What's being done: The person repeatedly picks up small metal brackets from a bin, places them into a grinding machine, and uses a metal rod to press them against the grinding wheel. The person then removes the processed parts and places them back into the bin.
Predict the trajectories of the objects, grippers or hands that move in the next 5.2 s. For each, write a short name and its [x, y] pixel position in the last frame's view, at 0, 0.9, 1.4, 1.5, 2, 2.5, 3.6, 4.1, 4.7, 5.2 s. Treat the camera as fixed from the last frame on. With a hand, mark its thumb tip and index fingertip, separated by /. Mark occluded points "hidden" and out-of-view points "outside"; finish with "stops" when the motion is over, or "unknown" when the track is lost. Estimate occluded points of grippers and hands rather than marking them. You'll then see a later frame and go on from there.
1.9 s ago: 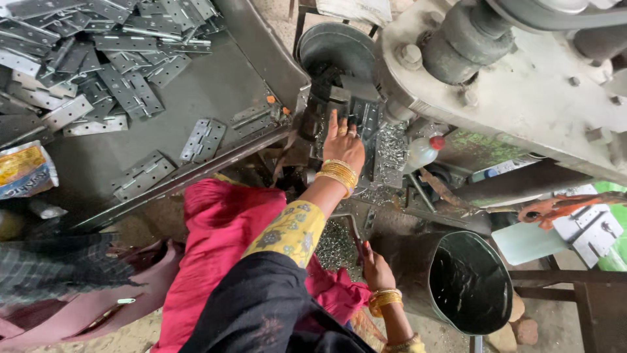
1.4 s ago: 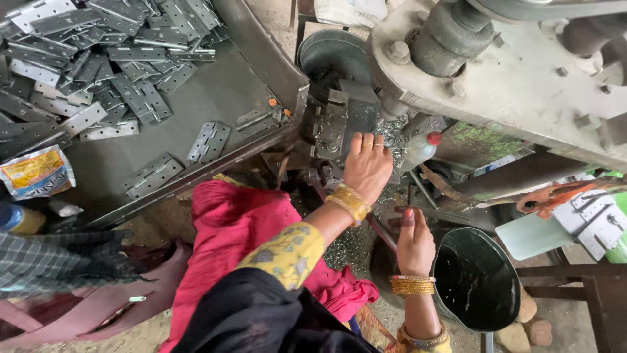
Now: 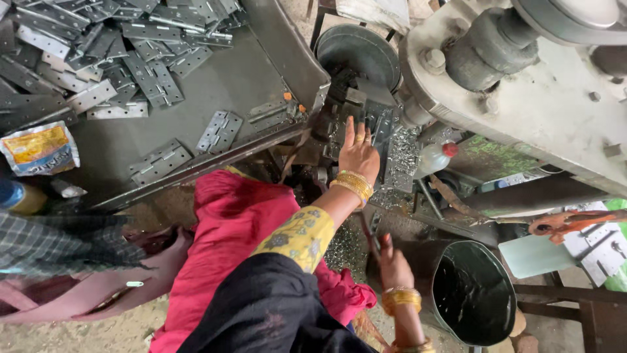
metal lever handle: [370, 238] [388, 245] [388, 245] [388, 245] [395, 229] [363, 236] [366, 234] [375, 235] [382, 243] [365, 244]
steel hinge: [378, 127] [381, 128] [381, 128] [381, 128] [381, 128] [374, 111] hidden hidden hidden hidden
stacked pair of steel hinges: [160, 162] [160, 162] [188, 147] [203, 135] [367, 159] [364, 145] [381, 126] [382, 119] [372, 152] [375, 151]
left hand: [365, 162]/[362, 157] [198, 145]/[197, 123] [159, 158]/[153, 151] [180, 141]/[174, 130] [366, 185]/[365, 177] [365, 171]/[359, 164] [369, 152]/[366, 144] [371, 150]/[371, 136] [375, 180]/[370, 179] [370, 177]/[367, 179]
right hand: [386, 246]/[385, 267] [432, 235]/[421, 232] [433, 220]/[429, 221] [439, 215]/[437, 221] [406, 216]/[407, 220] [376, 244]/[376, 258] [375, 248]/[375, 261] [390, 240]/[397, 242] [396, 232]/[397, 233] [371, 253]/[369, 261]

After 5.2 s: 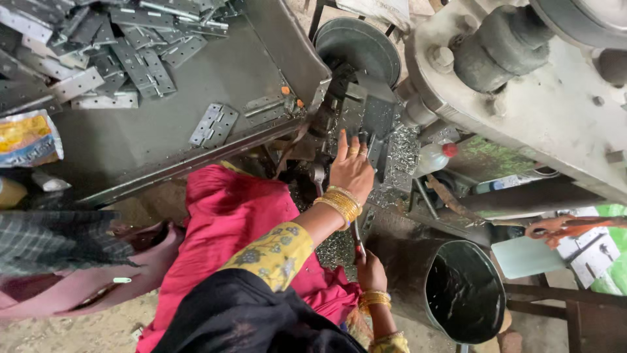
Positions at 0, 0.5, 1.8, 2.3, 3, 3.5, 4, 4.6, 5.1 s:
metal lever handle: [358, 240] [359, 237] [379, 237] [378, 231] [368, 238] [371, 233] [353, 241] [387, 241] [376, 219]
stacked pair of steel hinges: [370, 147] [369, 136] [372, 115] [372, 115] [375, 112] hidden hidden hidden hidden
stacked pair of steel hinges: [214, 126] [214, 126] [204, 113] [366, 151] [367, 147] [372, 124] [371, 122] [366, 135] [362, 146]
left hand: [365, 173]/[362, 175] [363, 160]/[359, 158] [210, 123]/[202, 116] [366, 186]/[371, 168] [357, 163]/[358, 148] [363, 157]/[361, 147] [367, 143]/[364, 131] [387, 168]/[388, 161] [356, 175]/[350, 173]
right hand: [363, 249]/[360, 256] [368, 240]/[364, 262] [414, 225]/[410, 223] [396, 219]/[398, 217] [380, 236]/[377, 252] [380, 243]/[378, 258] [366, 245]/[363, 264] [421, 219]/[404, 218] [396, 216]/[397, 213]

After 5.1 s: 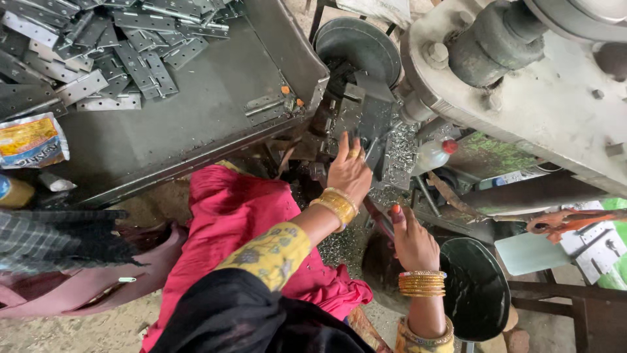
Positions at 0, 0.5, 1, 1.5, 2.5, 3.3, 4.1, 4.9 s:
metal lever handle: [380, 222] [378, 233] [372, 239] [369, 237] [357, 232] [359, 240] [360, 237] [394, 224]
stacked pair of steel hinges: [366, 149] [374, 151] [374, 150] [374, 145] [369, 139] [374, 131] [373, 121] [380, 120]
folded steel hinges: [265, 105] [265, 105] [265, 105] [265, 105] [265, 105] [265, 105] [265, 105] [256, 93]
left hand: [360, 179]/[354, 176] [365, 179]/[357, 173] [362, 181]/[357, 176] [365, 176]/[357, 172] [363, 170]/[356, 172] [364, 155]/[361, 147] [366, 147]/[362, 147] [248, 103]/[248, 94]
right hand: [400, 218]/[401, 215] [385, 243]/[387, 250] [387, 237]/[389, 256] [386, 235]/[383, 255] [367, 234]/[365, 251] [369, 242]/[369, 260] [367, 249]/[373, 249] [453, 217]/[437, 211]

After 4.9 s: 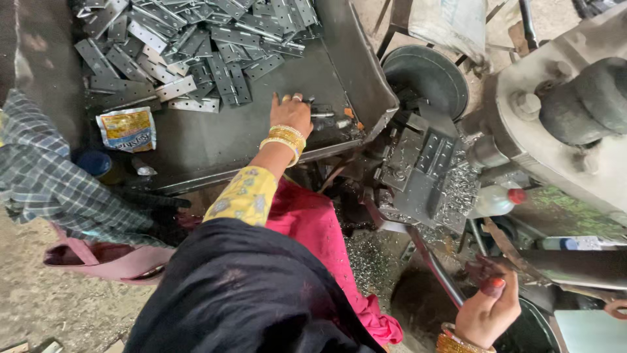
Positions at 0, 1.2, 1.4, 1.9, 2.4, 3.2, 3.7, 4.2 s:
metal lever handle: [435, 267] [425, 266] [416, 266] [390, 266] [394, 266] [426, 268] [415, 254] [393, 267]
stacked pair of steel hinges: [434, 154] [434, 154] [436, 144] [440, 138] hidden hidden hidden hidden
folded steel hinges: [319, 116] [429, 200] [431, 180] [434, 170] [438, 153] [417, 201] [417, 195] [419, 180]
left hand: [305, 119]/[306, 111] [406, 221]/[404, 211] [409, 197]/[406, 192] [413, 190]/[410, 184] [411, 186]/[411, 175] [413, 216]/[418, 202] [396, 212]/[396, 206] [402, 214]/[404, 202]
right hand: [504, 274]/[484, 262] [449, 257]/[449, 258] [432, 263]/[430, 267] [401, 278]/[396, 296] [401, 276]/[393, 301] [471, 264]/[457, 256] [438, 256]/[439, 255] [409, 274]/[398, 293]

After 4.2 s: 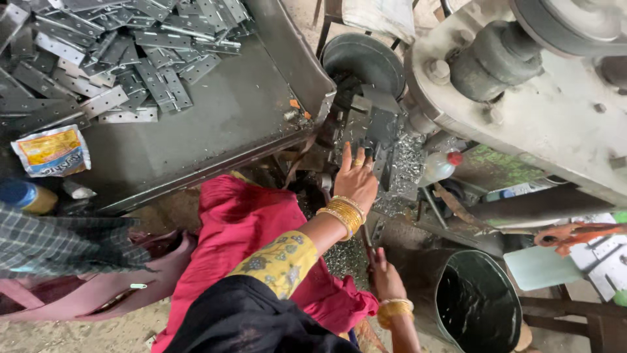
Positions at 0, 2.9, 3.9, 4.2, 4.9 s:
metal lever handle: [368, 245] hidden [400, 232] [396, 240] [420, 275]
folded steel hinges: [375, 157] [402, 141] stops
small stack of steel hinges: hidden hidden [174, 130] [168, 134] [355, 211]
left hand: [365, 192]/[366, 181] [90, 146]/[71, 142] [165, 141]/[164, 130] [154, 134]/[155, 120] [340, 208]/[341, 193]

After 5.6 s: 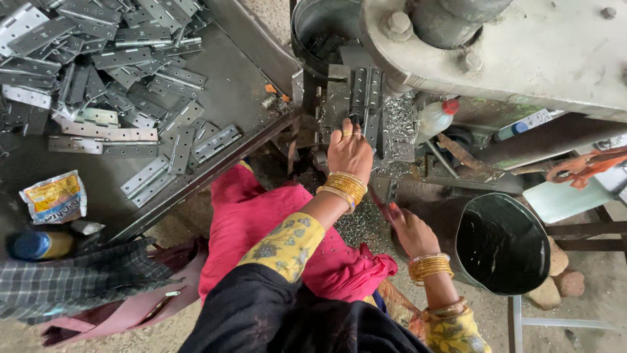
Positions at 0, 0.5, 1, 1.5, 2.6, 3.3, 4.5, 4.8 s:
metal lever handle: [383, 206] [382, 212] [380, 212] [387, 218] [387, 207] [391, 202] [389, 210] [375, 202]
folded steel hinges: [367, 88] [374, 85] [371, 76] hidden hidden hidden hidden hidden
small stack of steel hinges: [364, 126] [372, 125] [370, 113] [373, 104] [380, 87] [370, 126] [370, 130] [366, 115]
left hand: [360, 147]/[357, 144] [365, 152]/[360, 146] [362, 136]/[360, 125] [359, 136]/[359, 128] [368, 118]/[367, 113] [366, 165]/[356, 138] [364, 149]/[360, 143] [362, 152]/[360, 136]
right hand: [393, 214]/[393, 217] [395, 217]/[396, 237] [392, 216]/[393, 240] [403, 216]/[403, 234] [397, 214]/[402, 228] [414, 199]/[414, 216] [406, 207]/[406, 225] [388, 208]/[390, 226]

